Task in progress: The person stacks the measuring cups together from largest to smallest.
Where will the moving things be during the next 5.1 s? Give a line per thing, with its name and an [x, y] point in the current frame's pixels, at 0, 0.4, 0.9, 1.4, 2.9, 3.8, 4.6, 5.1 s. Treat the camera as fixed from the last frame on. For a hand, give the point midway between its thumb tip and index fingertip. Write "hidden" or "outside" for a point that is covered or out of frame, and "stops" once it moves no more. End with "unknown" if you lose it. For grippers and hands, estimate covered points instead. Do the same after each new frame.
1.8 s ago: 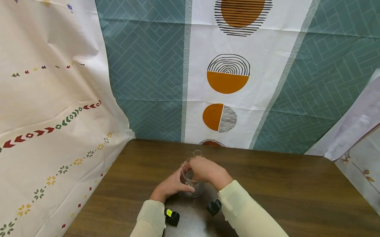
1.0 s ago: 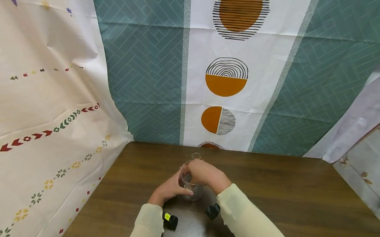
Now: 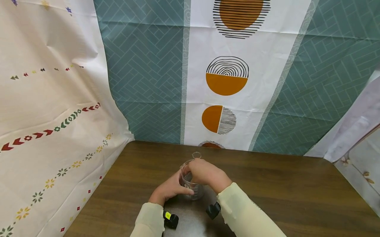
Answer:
right hand: [186, 182] [186, 183] [186, 182] [186, 181] [186, 182] [187, 182] [191, 179] [193, 177]

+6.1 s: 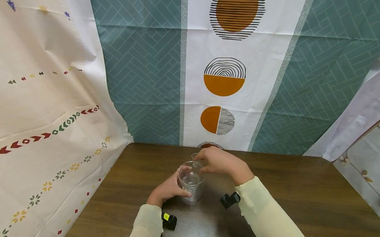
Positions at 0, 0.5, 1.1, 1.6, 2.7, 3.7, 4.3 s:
right hand: [196, 167] [199, 161] [198, 158] [197, 157] stops

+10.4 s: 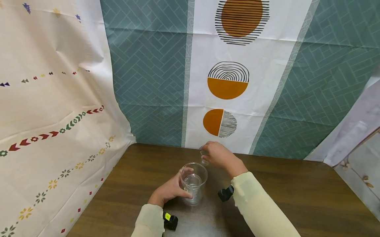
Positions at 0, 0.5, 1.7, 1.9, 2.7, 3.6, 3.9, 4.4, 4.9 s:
small clear measuring cup: [205, 157] [205, 156] [202, 155] [202, 156] [198, 158] [194, 166] [193, 168] [189, 171] [188, 173]
right hand: [200, 155] [200, 154] [197, 153] [196, 153] [192, 157] [189, 165] [188, 169] [188, 172] [189, 174]

